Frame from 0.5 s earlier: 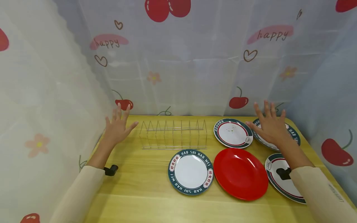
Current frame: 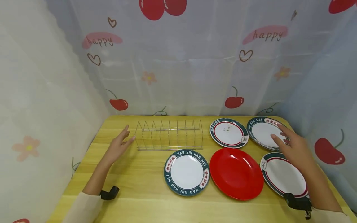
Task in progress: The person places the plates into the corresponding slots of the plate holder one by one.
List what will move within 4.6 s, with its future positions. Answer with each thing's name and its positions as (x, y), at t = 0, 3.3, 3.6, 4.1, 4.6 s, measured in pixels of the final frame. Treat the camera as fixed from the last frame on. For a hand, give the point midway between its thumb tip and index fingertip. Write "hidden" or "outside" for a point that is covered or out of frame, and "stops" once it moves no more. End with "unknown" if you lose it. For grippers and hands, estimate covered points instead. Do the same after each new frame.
white plate with green rim and red ring: (286, 177) (300, 163) (285, 156) (260, 147) (231, 136)
left hand: (134, 131) (141, 145) stops
right hand: (275, 131) (325, 159) (313, 152) (286, 140) (253, 128)

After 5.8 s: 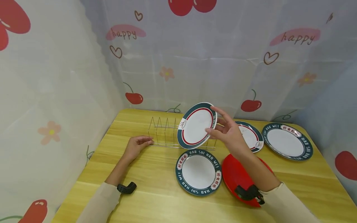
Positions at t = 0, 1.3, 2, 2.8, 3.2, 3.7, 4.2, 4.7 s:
white plate with green rim and red ring: (197, 126) (167, 121) (164, 124) stops
right hand: (212, 118) (171, 112) (163, 114) (161, 117) (170, 116) (208, 118) (255, 116) (291, 117)

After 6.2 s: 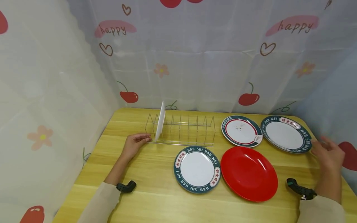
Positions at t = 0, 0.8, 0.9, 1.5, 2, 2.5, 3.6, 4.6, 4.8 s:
white plate with green lettered rim: (286, 134) (287, 135) (287, 135) (289, 137) (293, 134) (300, 127) (283, 118) (258, 118) (247, 121)
right hand: (320, 138) (310, 143) (311, 143) (310, 139) (315, 134) (326, 126) (313, 112) (288, 108) (278, 109)

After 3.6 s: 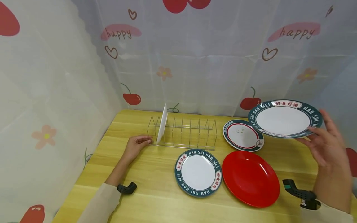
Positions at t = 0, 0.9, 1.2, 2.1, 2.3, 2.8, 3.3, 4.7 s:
white plate with green lettered rim: (285, 119) (260, 119) (250, 120) (215, 120) (208, 118) (192, 120) (182, 120) (170, 120)
right hand: (315, 117) (290, 113) (280, 113) (237, 107) (228, 105) (207, 106) (192, 104) (170, 103)

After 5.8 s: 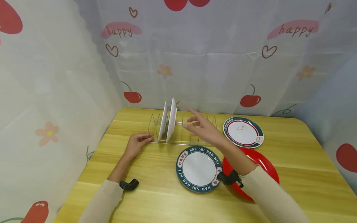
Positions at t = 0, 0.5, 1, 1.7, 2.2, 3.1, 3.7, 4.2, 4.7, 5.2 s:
red plate: (251, 174) (251, 174) (251, 174) (251, 174) (253, 174) (255, 177) (254, 172) (255, 163) (249, 150) (235, 139)
right hand: (187, 116) (230, 127) (273, 144) (280, 160) (275, 166) (273, 165) (274, 158) (277, 150) (273, 137) (257, 125)

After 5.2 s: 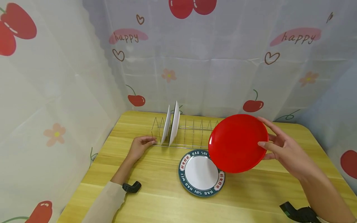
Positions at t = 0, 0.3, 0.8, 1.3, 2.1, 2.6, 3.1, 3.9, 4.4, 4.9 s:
red plate: (238, 143) (230, 137) (216, 127) (203, 123) (189, 120) (183, 122) stops
right hand: (260, 130) (251, 123) (234, 114) (217, 108) (197, 105) (185, 107) (183, 110) (206, 121) (245, 124) (267, 129)

